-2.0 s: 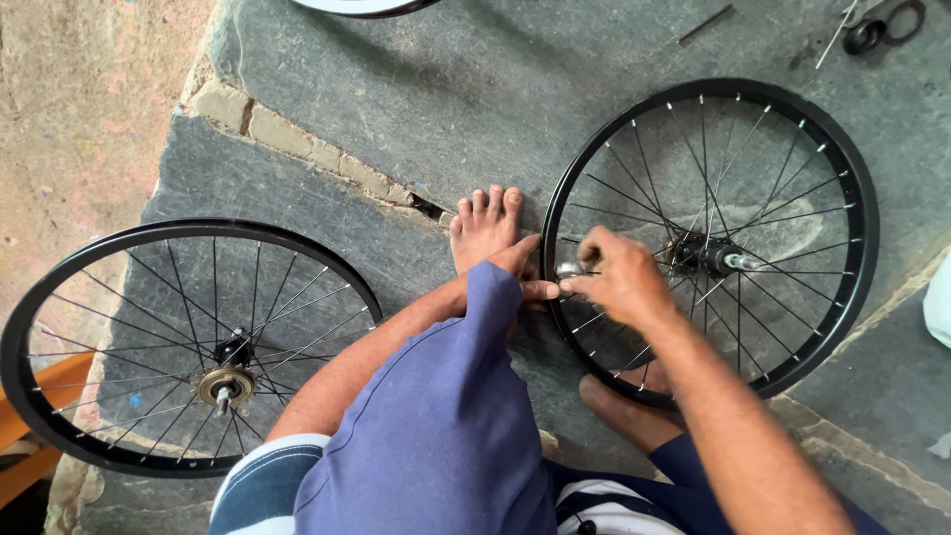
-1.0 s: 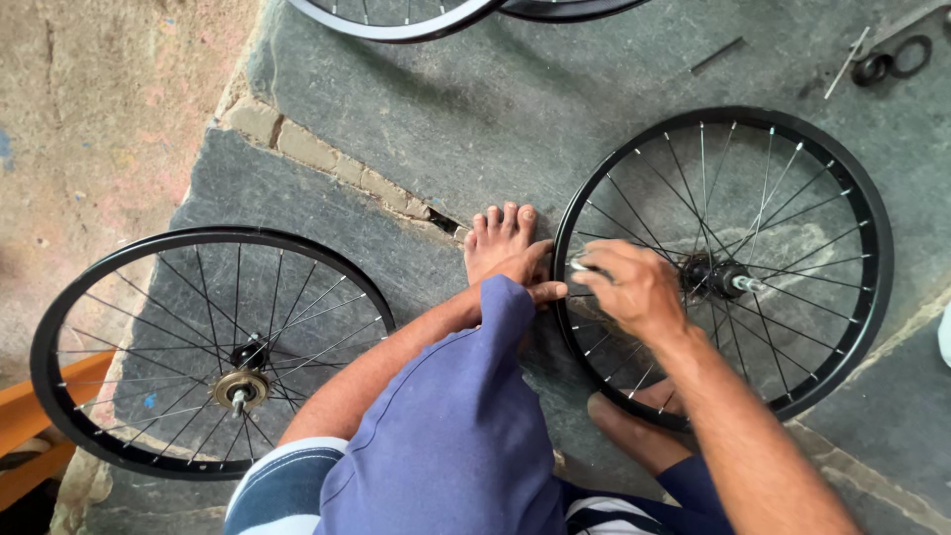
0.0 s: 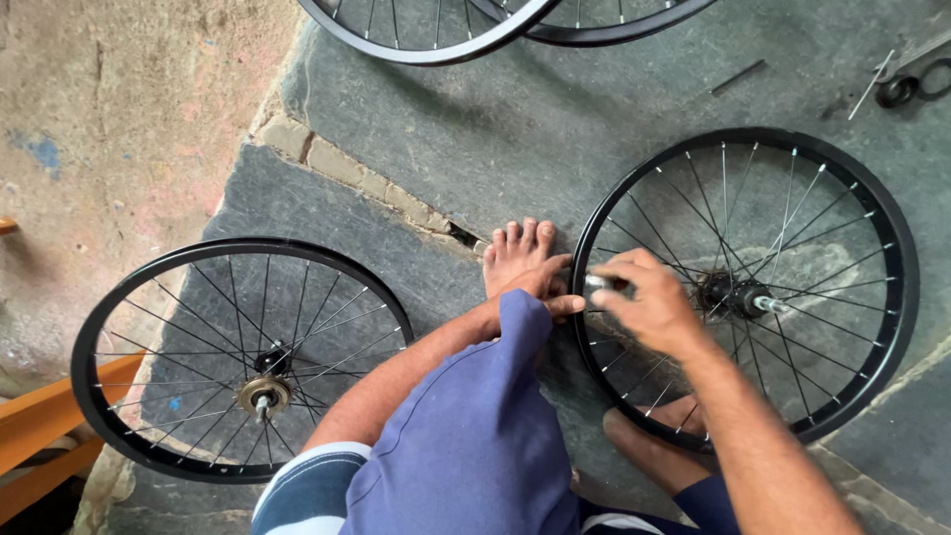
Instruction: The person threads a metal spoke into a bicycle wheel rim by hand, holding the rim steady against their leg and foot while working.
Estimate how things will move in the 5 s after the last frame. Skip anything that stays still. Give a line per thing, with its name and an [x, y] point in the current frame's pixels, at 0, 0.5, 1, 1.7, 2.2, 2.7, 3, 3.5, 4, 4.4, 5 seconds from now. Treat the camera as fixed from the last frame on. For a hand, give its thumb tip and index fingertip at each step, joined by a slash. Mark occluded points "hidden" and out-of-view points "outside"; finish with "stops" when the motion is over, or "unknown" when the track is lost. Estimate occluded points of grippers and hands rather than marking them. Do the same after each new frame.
small round metal spoke key: [600, 281] [602, 280] [597, 281] [596, 278] [601, 280] [597, 278] [596, 277] [653, 274] [595, 295] stops
left hand: [588, 313]/[574, 255] [586, 316]/[570, 260] [581, 317]/[569, 260] [582, 314]/[567, 256] [585, 314]/[572, 257] [585, 310]/[572, 255] [583, 311]/[572, 251] [591, 313]/[579, 247] [587, 330]/[566, 273] stops
right hand: [599, 299]/[595, 271] [606, 296]/[619, 281] [593, 289]/[604, 265] [599, 294]/[616, 279] [606, 287]/[624, 272] [607, 274]/[609, 263] [593, 289]/[597, 270] [647, 291]/[659, 277] [601, 295]/[601, 286] [597, 306]/[596, 288] [599, 308]/[609, 285]

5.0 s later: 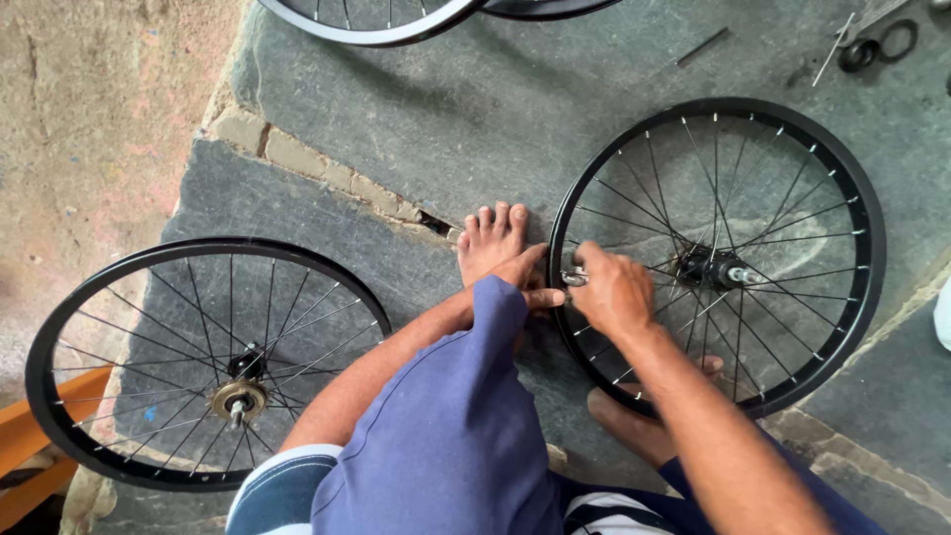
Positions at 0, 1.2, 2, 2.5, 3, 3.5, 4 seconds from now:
small round metal spoke key: [574, 276] [575, 267] [584, 269] [591, 280] [577, 254] stops
left hand: [565, 309]/[542, 252] [562, 301]/[543, 242] [569, 306]/[553, 247] [567, 263]/[549, 213] [575, 296]/[550, 239] stops
right hand: [575, 285]/[583, 261] [573, 291]/[576, 250] [583, 284]/[583, 256] [578, 291]/[584, 278] [574, 258]/[580, 247] [578, 272]/[582, 236] [581, 267]/[576, 246]

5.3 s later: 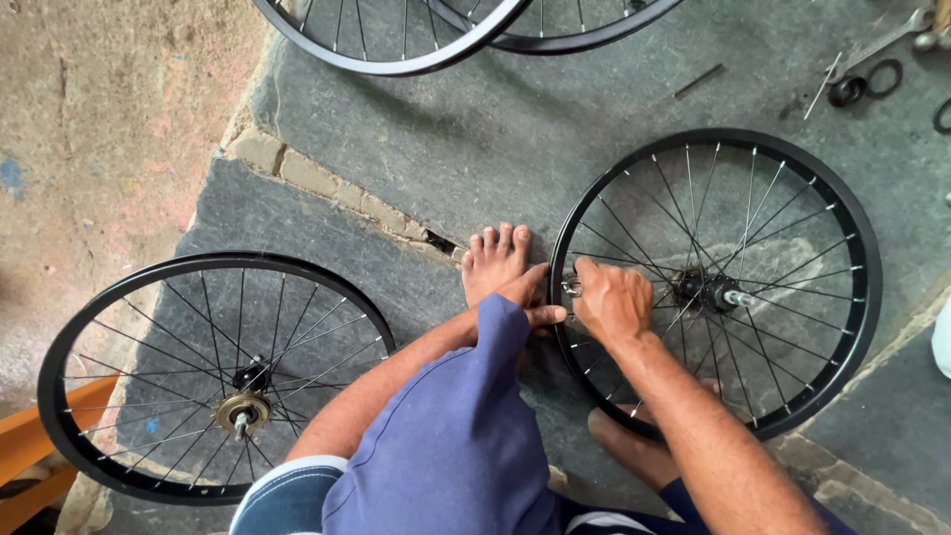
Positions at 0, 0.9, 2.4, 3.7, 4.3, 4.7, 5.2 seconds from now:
small round metal spoke key: [572, 285] [607, 272] [568, 292] stops
right hand: [583, 285]/[588, 277] [606, 281]/[613, 266] [573, 299]/[570, 281] [568, 296]/[569, 266] [564, 296]/[575, 277] [572, 289]/[578, 280] [564, 300]/[582, 290]

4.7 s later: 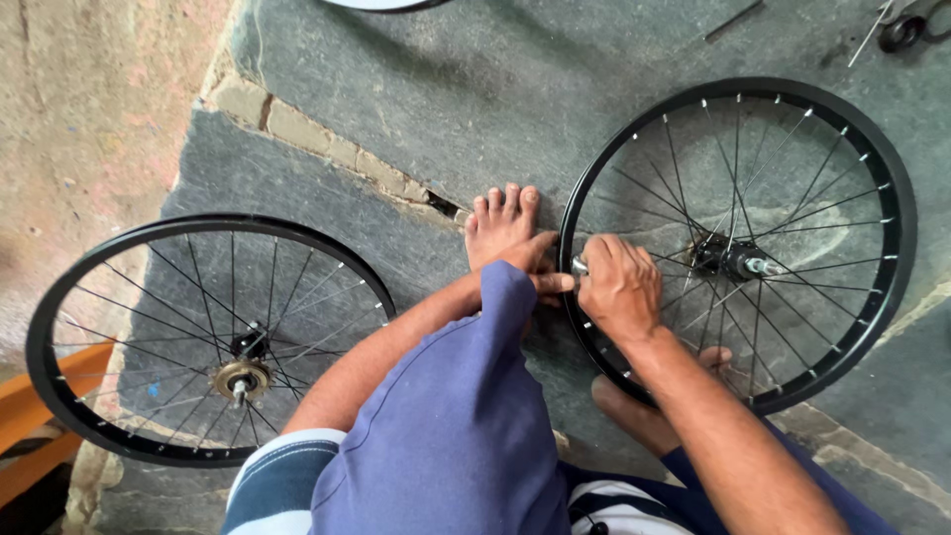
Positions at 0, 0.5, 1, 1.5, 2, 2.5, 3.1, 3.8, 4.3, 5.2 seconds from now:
small round metal spoke key: [580, 266] [578, 266] [588, 260] [597, 257] [587, 248] [591, 254] [592, 257] [587, 251] stops
left hand: [571, 292]/[552, 238] [570, 288]/[554, 234] [568, 287]/[556, 233] [572, 248]/[556, 191] [572, 300]/[557, 213] [575, 292]/[560, 216] stops
right hand: [584, 265]/[591, 256] [575, 275]/[593, 264] [580, 279]/[591, 249] [584, 264]/[590, 257] [584, 252]/[587, 238] [593, 257]/[592, 246] [590, 276]/[593, 234] [594, 267]/[604, 251] [592, 252]/[598, 236] [585, 253]/[594, 241]

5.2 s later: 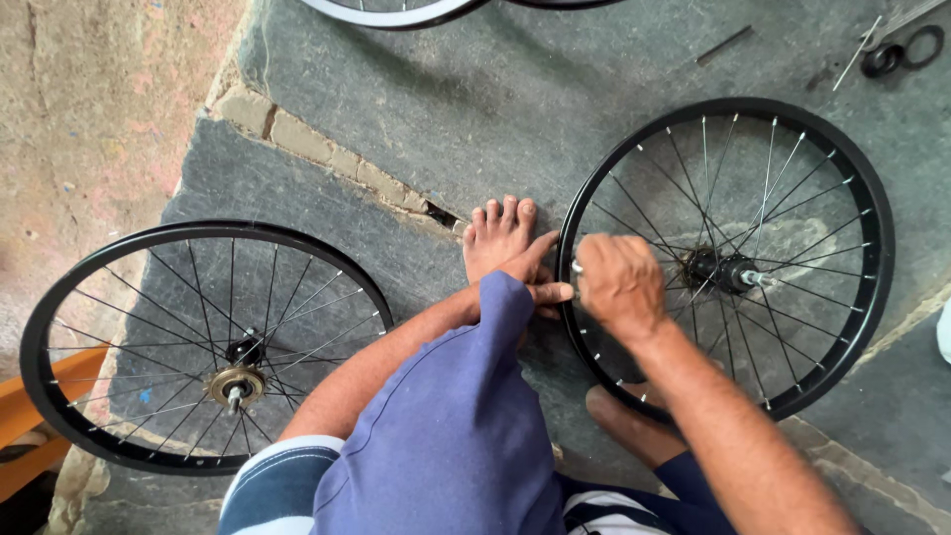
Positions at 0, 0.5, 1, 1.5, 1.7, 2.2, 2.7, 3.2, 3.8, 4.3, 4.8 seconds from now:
small round metal spoke key: [576, 266] [581, 268] [576, 271] [584, 263] [573, 266] [602, 254] [611, 262] [580, 268] stops
left hand: [569, 302]/[554, 236] [567, 302]/[553, 235] [565, 305]/[550, 235] [560, 302]/[547, 237] [562, 300]/[549, 234] [552, 314]/[540, 256] [564, 307]/[553, 248] [568, 312]/[554, 245] [569, 313]/[552, 256] [570, 314]/[555, 253] [574, 312]/[560, 247]
right hand: [579, 268]/[588, 258] [581, 277]/[588, 261] [578, 284]/[590, 268] [576, 280]/[580, 250] [578, 266]/[582, 255] [604, 259]/[609, 243] [607, 272]/[616, 259] [586, 265]/[586, 253] [591, 284]/[599, 267] [584, 283]/[599, 255] [585, 282]/[593, 256]

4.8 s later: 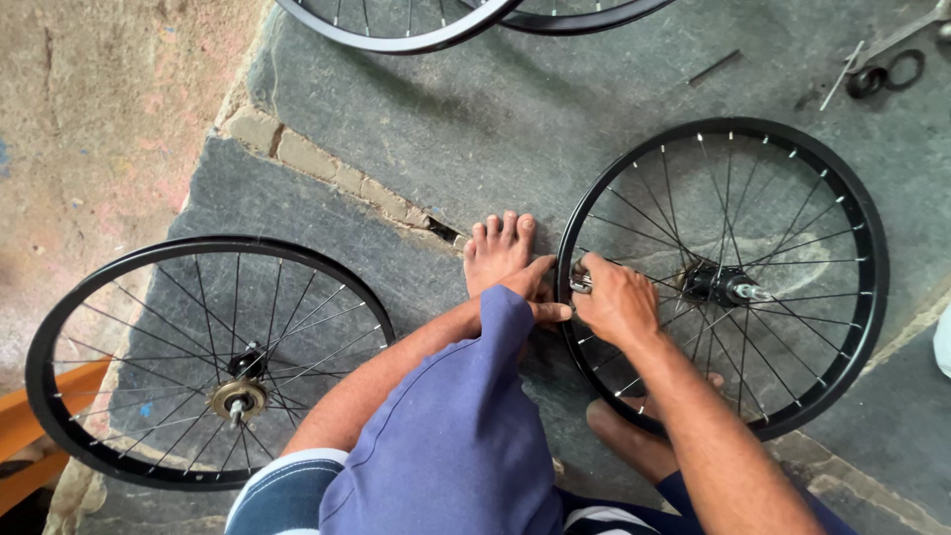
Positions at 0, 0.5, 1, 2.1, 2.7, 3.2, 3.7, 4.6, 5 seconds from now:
black spoked bicycle wheel: [724, 281] [720, 278] [717, 271] [722, 272] [694, 282] [660, 383] [701, 427] [774, 407] [790, 445]
left hand: [567, 322]/[554, 259] [570, 316]/[558, 249] [568, 313]/[552, 248] [566, 312]/[552, 252] [572, 327]/[554, 249] [604, 397]/[637, 270] outside/[612, 447] outside/[617, 489] outside/[621, 501]
right hand: [578, 294]/[586, 268] [573, 295]/[583, 258] [583, 282]/[582, 270] [574, 285]/[584, 253] [590, 300]/[597, 281] [682, 392]/[685, 368] [672, 403]/[674, 378] [672, 379]/[684, 357] [705, 461]/[730, 407]

